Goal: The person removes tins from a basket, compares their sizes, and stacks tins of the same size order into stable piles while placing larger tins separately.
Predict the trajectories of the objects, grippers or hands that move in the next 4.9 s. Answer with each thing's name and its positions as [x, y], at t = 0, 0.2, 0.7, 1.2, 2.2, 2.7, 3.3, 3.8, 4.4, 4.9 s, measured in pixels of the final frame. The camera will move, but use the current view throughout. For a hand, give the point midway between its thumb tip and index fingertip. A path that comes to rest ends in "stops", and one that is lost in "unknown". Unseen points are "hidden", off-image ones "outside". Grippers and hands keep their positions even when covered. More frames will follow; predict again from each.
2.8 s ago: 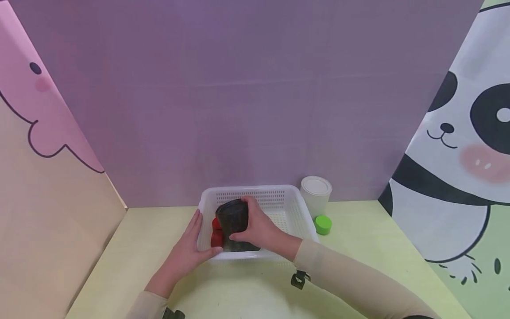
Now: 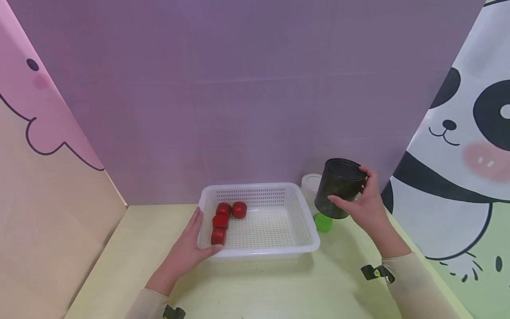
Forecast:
large black tin: [339, 188] [346, 188] [353, 186] [355, 187] [350, 190] [347, 193] stops
right hand: [352, 182] [358, 181] [364, 182] [366, 182] [360, 186] [356, 188] [354, 192] [353, 192] [353, 192] [359, 187]

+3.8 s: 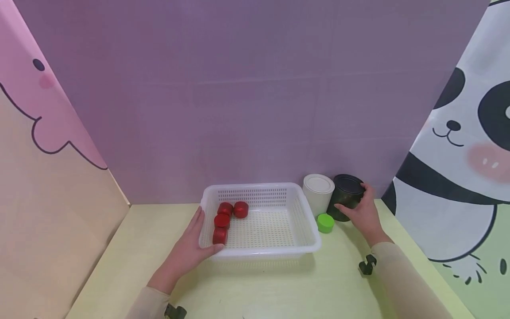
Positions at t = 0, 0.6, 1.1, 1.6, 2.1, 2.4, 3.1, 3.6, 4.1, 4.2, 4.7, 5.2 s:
right hand: [355, 192] [355, 193] [361, 188] [356, 187] [329, 183] [306, 180] [270, 192] [260, 193] [253, 203] [253, 205] stops

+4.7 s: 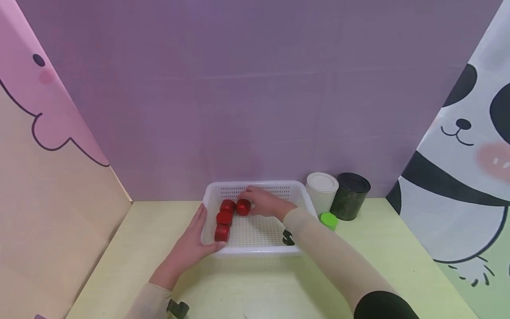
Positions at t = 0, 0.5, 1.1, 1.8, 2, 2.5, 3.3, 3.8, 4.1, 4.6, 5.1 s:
small red tin: [243, 207] [243, 207] [243, 208] [243, 211] [243, 210] [245, 208] [248, 206] [254, 204] [259, 204] [268, 207] [279, 200]
right hand: [253, 206] [253, 206] [253, 207] [251, 211] [251, 212] [253, 211] [256, 209] [260, 208] [266, 208] [274, 209] [282, 200]

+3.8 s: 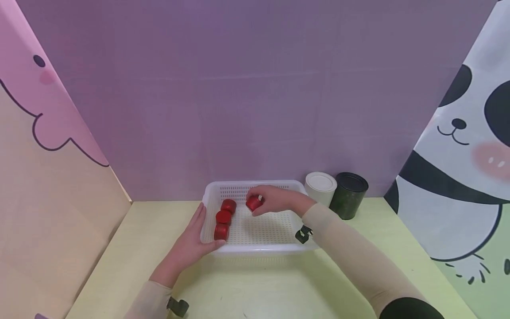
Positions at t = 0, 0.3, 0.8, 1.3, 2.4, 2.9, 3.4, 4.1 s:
small red tin: [253, 203] [259, 204] [267, 206] [278, 199] [304, 194] [317, 197] [327, 200] [332, 209]
right hand: [259, 208] [265, 208] [273, 208] [281, 199] [310, 193] [321, 195] [330, 199] [336, 206]

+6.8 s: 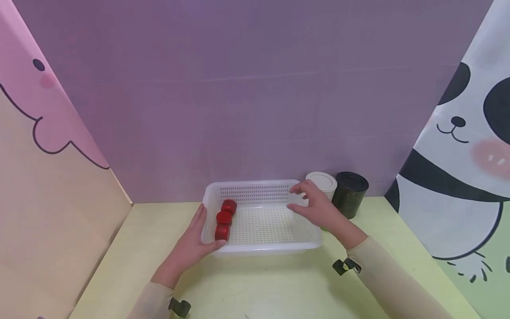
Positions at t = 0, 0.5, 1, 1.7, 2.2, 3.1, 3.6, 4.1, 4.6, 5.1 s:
right hand: [298, 198] [263, 207] [248, 214] [236, 220] [233, 223] [230, 232] [232, 233] [231, 232] [231, 230] [233, 224]

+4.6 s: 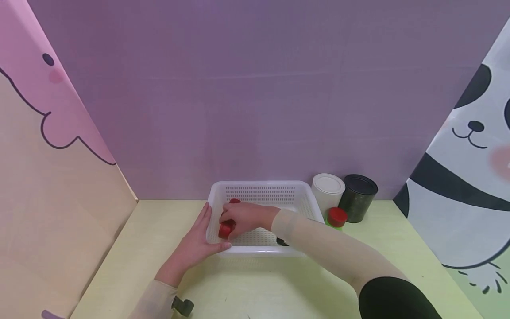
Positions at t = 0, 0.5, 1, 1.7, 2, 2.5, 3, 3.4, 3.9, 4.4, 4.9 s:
small red tin: [226, 229] [226, 224] [231, 215] [253, 201] [265, 197] [282, 197] [299, 198] [310, 199] [322, 200] [334, 204] [340, 206]
right hand: [236, 230] [238, 225] [242, 218] [262, 203] [274, 199] [290, 199] [305, 199] [316, 199] [328, 201] [339, 204] [346, 205]

